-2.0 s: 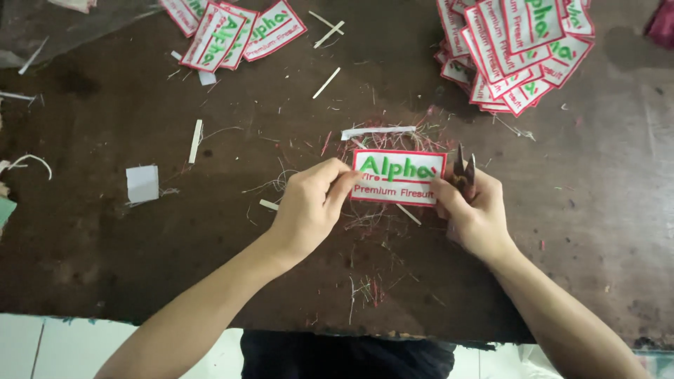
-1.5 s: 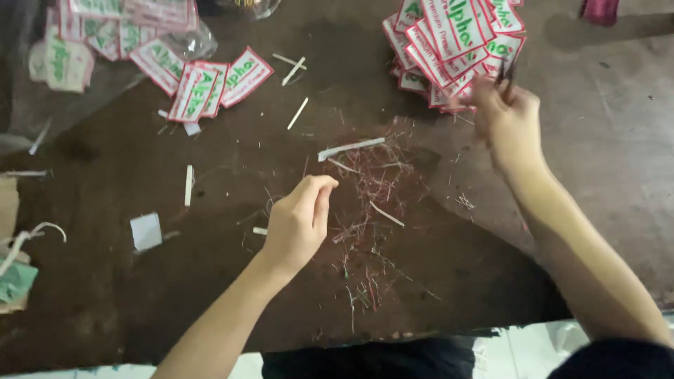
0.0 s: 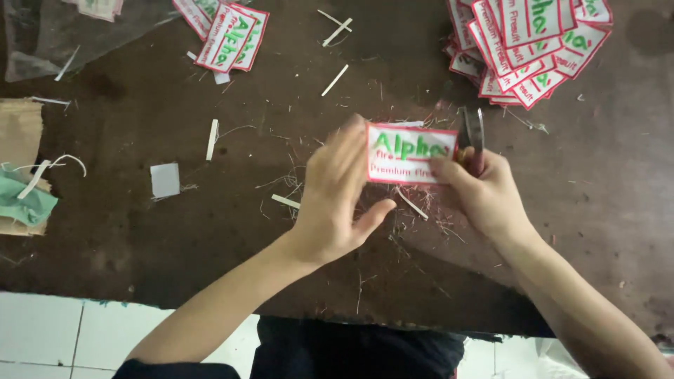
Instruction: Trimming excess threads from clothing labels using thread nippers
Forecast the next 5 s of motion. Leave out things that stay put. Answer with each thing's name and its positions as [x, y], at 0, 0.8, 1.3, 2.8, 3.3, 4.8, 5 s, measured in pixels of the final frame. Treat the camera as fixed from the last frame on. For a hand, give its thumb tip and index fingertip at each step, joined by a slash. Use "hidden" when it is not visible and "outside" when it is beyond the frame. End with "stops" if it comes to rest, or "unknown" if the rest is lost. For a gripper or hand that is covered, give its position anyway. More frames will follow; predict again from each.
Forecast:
red-bordered Alpha label: [412, 155] [391, 168] [392, 175] [382, 162] [376, 168] stops
thread nippers: [473, 144] [408, 186] [400, 189] [416, 183] [402, 189] [417, 178] [413, 177]
left hand: [392, 202]/[373, 142] [358, 168]/[382, 170] [364, 175]/[386, 176] [356, 174]/[375, 164] [364, 179]/[388, 167] [365, 182]/[385, 169] [362, 178]/[381, 164]
right hand: [432, 164]/[445, 179] [396, 197]/[416, 177] [391, 194]/[408, 185] [403, 197]/[434, 181] [394, 200]/[413, 185] [417, 189]/[429, 176] [419, 186]/[429, 172]

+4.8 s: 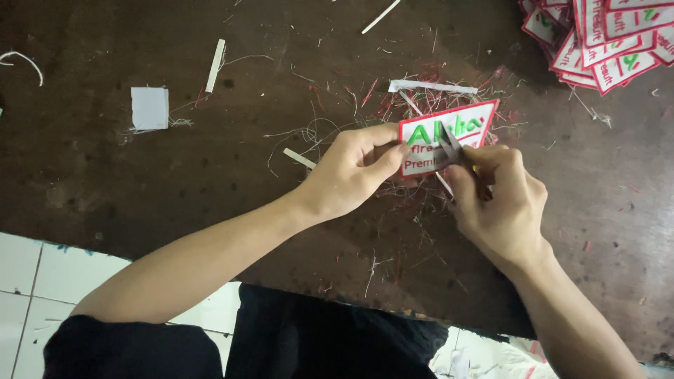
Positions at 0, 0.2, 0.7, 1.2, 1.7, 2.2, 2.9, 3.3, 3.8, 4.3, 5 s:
red-bordered Alpha label: [445, 139] [445, 135] [441, 125] [440, 139] [443, 138] [445, 140] [449, 141] [448, 134] [444, 138] [441, 125] [443, 153]
left hand: [409, 150]/[433, 138] [407, 144]/[429, 131] [396, 129]/[418, 119] [398, 136]/[425, 131] [399, 137]/[424, 127] [402, 139]/[427, 134] [407, 147]/[429, 128] [411, 150]/[436, 136] [412, 153]/[435, 148] [403, 139]/[427, 121] [411, 150]/[436, 141]
right hand: [456, 168]/[475, 155] [462, 165]/[477, 151] [447, 169]/[486, 155] [443, 169]/[482, 154] [446, 165]/[488, 159] [442, 165]/[480, 162] [443, 163]/[481, 164] [454, 164]/[471, 166] [456, 167]/[474, 163] [458, 163]/[486, 164] [444, 165]/[480, 163]

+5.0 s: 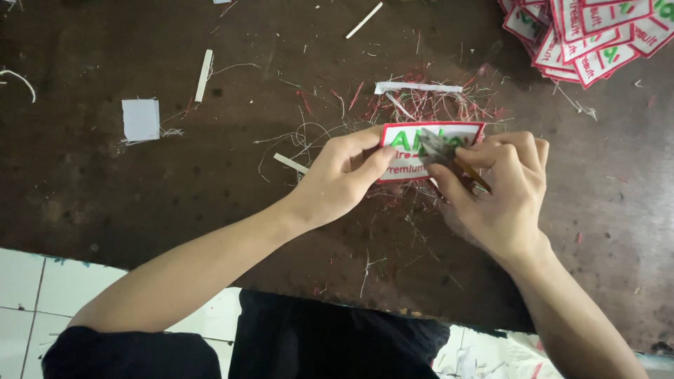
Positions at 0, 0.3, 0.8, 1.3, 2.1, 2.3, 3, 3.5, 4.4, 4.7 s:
red-bordered Alpha label: [429, 152] [408, 159] [404, 164] [403, 179] [416, 159] [420, 163] [411, 157] [398, 170] [402, 150] [407, 149]
thread nippers: [455, 161] [447, 162] [446, 161] [444, 164] [459, 161] [462, 159] [463, 161] [460, 172] [474, 168] [458, 169]
left hand: [396, 150]/[421, 140] [383, 138]/[399, 158] [384, 137]/[376, 167] [398, 152]/[385, 177] [400, 163]/[414, 135] [402, 163]/[434, 146] [395, 152]/[428, 139] [385, 152]/[417, 153] [382, 138]/[411, 132] [383, 143]/[404, 128]
right hand: [432, 164]/[467, 160] [427, 172]/[464, 158] [427, 171]/[458, 161] [434, 170]/[455, 166] [431, 167]/[477, 158] [453, 161]/[476, 159] [448, 167]/[476, 158] [441, 185]/[472, 168] [452, 175]/[490, 168] [437, 176]/[474, 169]

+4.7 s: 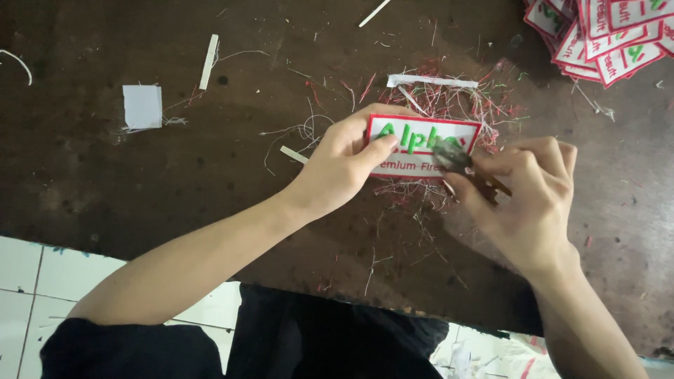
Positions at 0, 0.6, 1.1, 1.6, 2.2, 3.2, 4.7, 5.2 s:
red-bordered Alpha label: [420, 146] [429, 170] [423, 153] [407, 137] [407, 140] [407, 145] [407, 124] [404, 123]
thread nippers: [471, 168] [461, 192] [491, 165] [491, 148] [480, 153] [479, 157] [499, 157] [483, 162]
left hand: [396, 139]/[418, 124] [416, 171]/[446, 152] [407, 151]/[435, 130] [393, 123]/[425, 123] [394, 125]/[427, 131] [405, 152]/[428, 140] [396, 135]/[422, 132] [393, 128]/[424, 120]
right hand: [448, 174]/[487, 168] [469, 177]/[457, 171] [453, 158]/[487, 149] [467, 158]/[492, 132] [458, 160]/[479, 144] [461, 166]/[477, 155] [523, 124]/[463, 144] [453, 158]/[482, 146]

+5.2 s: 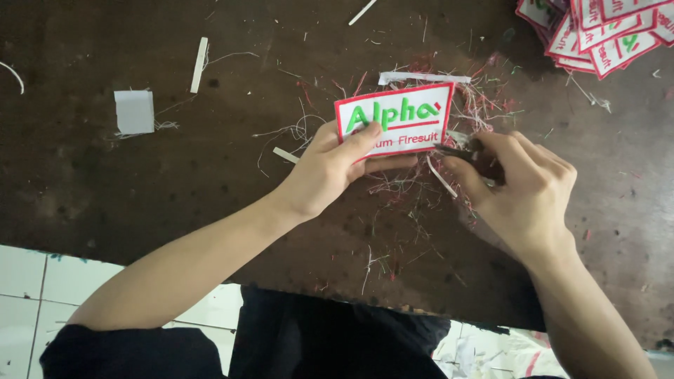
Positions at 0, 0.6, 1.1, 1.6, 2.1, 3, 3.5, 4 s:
red-bordered Alpha label: [394, 121] [401, 131] [404, 116] [411, 116] [421, 120] [427, 122] [434, 125] [437, 120]
thread nippers: [476, 158] [472, 155] [457, 163] [456, 160] [454, 160] [447, 164] stops
left hand: [382, 127]/[414, 117] [389, 133]/[424, 126] [392, 131]/[412, 127] [396, 142]/[409, 153] [397, 142]/[422, 130] [399, 142]/[412, 127] [393, 144]/[420, 128] [402, 151]/[427, 127]
right hand: [446, 155]/[475, 141] [446, 158]/[469, 158] [435, 173]/[460, 145] [434, 171]/[460, 154] [445, 167]/[455, 165] [438, 171]/[454, 175] [431, 173]/[456, 161] [430, 176]/[457, 161]

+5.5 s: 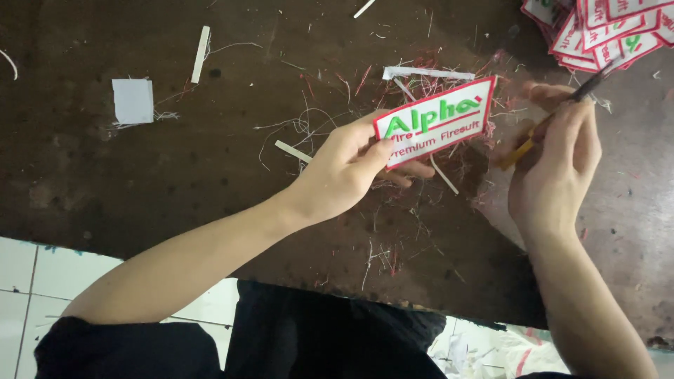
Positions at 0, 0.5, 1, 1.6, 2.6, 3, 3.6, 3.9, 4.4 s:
red-bordered Alpha label: [435, 123] [416, 142] [417, 149] [417, 192] [394, 203] [392, 204] [392, 204] [392, 199] [416, 174]
thread nippers: [558, 112] [511, 143] [546, 122] [509, 177] [443, 173] [435, 177] [435, 176] [456, 167] [493, 173]
left hand: [398, 143]/[431, 123] [404, 143]/[412, 163] [403, 148]/[411, 171] [385, 128]/[444, 190] [417, 164]/[417, 171] [416, 170]/[419, 172] [418, 171]/[420, 173] [414, 162]/[420, 162] [411, 179]/[432, 170]
right hand: [581, 102]/[534, 102] [466, 145]/[476, 141] [522, 115]/[493, 137] [463, 182]/[483, 196] [448, 182]/[443, 197] [436, 189]/[447, 207] [436, 183]/[447, 212] [459, 172]/[467, 200] [458, 169]/[470, 179]

